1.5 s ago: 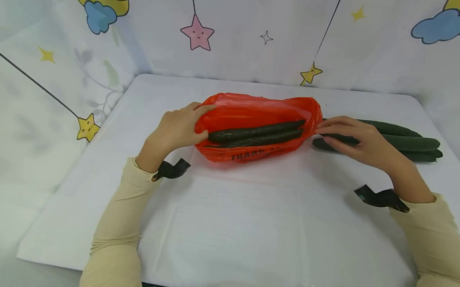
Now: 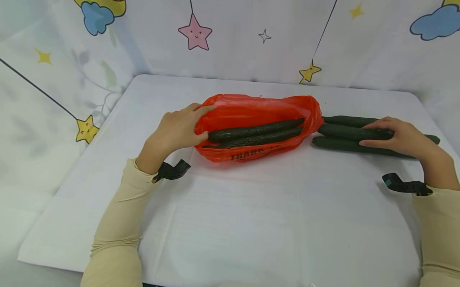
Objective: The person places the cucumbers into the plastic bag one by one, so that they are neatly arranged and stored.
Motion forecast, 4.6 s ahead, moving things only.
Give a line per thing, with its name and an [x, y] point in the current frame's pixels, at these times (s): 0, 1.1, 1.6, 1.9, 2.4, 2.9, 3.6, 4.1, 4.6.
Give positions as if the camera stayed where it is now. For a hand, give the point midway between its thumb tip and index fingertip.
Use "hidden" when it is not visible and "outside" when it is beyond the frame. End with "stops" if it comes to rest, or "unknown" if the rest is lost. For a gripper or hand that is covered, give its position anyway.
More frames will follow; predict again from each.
dark green cucumber: [379, 136] [382, 137] [383, 136] [384, 136] [383, 135] [373, 131] [351, 127] [325, 124] [309, 126]
right hand: [366, 136] [372, 139] [376, 139] [377, 140] [375, 140] [364, 136] [340, 132] [318, 129] [301, 130]

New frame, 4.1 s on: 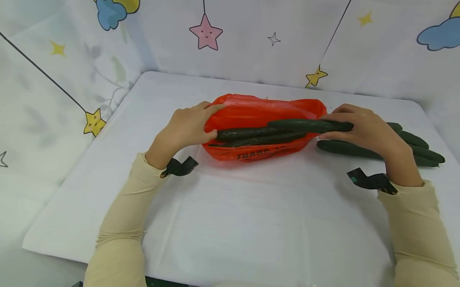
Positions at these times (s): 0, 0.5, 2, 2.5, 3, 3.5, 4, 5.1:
dark green cucumber: [335, 126] [318, 127] [269, 126] [262, 126] [261, 123] stops
right hand: [325, 132] [308, 132] [259, 133] [258, 128] [259, 125] [258, 123] [258, 121] [265, 122]

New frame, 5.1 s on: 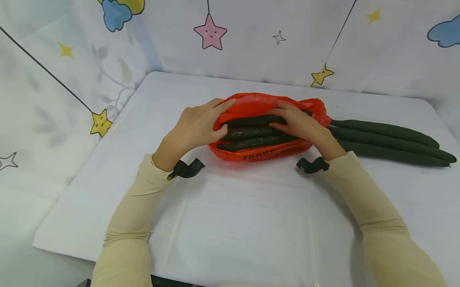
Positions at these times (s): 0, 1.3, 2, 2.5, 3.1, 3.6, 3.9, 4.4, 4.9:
right hand: [270, 122] [306, 118] [330, 123] [340, 124] [362, 128] [370, 134] stops

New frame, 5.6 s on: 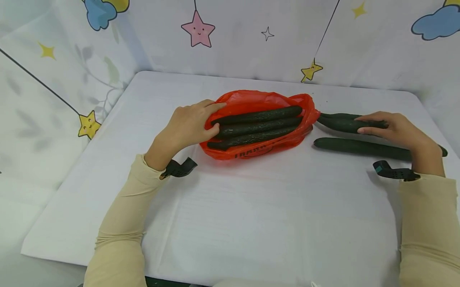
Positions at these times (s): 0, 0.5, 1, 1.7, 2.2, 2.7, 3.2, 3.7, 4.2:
dark green cucumber with curved tip: [381, 128] [386, 125] [389, 120] [383, 115] [371, 118] [348, 117] [317, 117] [298, 120] [280, 121]
right hand: [362, 126] [368, 120] [370, 115] [362, 114] [346, 116] [323, 119] [300, 119] [280, 122] [261, 127]

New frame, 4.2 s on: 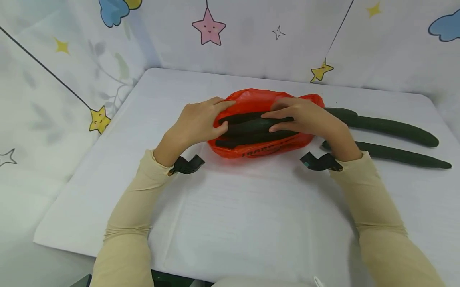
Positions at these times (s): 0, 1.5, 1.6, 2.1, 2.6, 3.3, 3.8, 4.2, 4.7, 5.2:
dark green cucumber with curved tip: [290, 121] [266, 112] [266, 112] [262, 120] stops
right hand: [270, 127] [243, 132] [243, 131] [243, 135] [243, 133] [254, 131] [266, 130] [277, 130] [289, 132] [315, 129]

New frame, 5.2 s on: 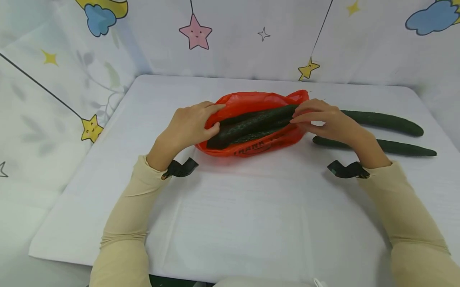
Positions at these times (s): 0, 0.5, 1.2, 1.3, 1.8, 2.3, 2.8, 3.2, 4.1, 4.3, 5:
slender dark green cucumber: [374, 145] [374, 145] [374, 145] [372, 140] [372, 140] [374, 139] [372, 134] [367, 131] [332, 114] [320, 112] [295, 111]
right hand: [300, 126] [321, 134] [342, 142] [344, 142] [351, 141] [355, 140] [352, 138] [349, 136] [314, 119] [305, 117] [277, 116]

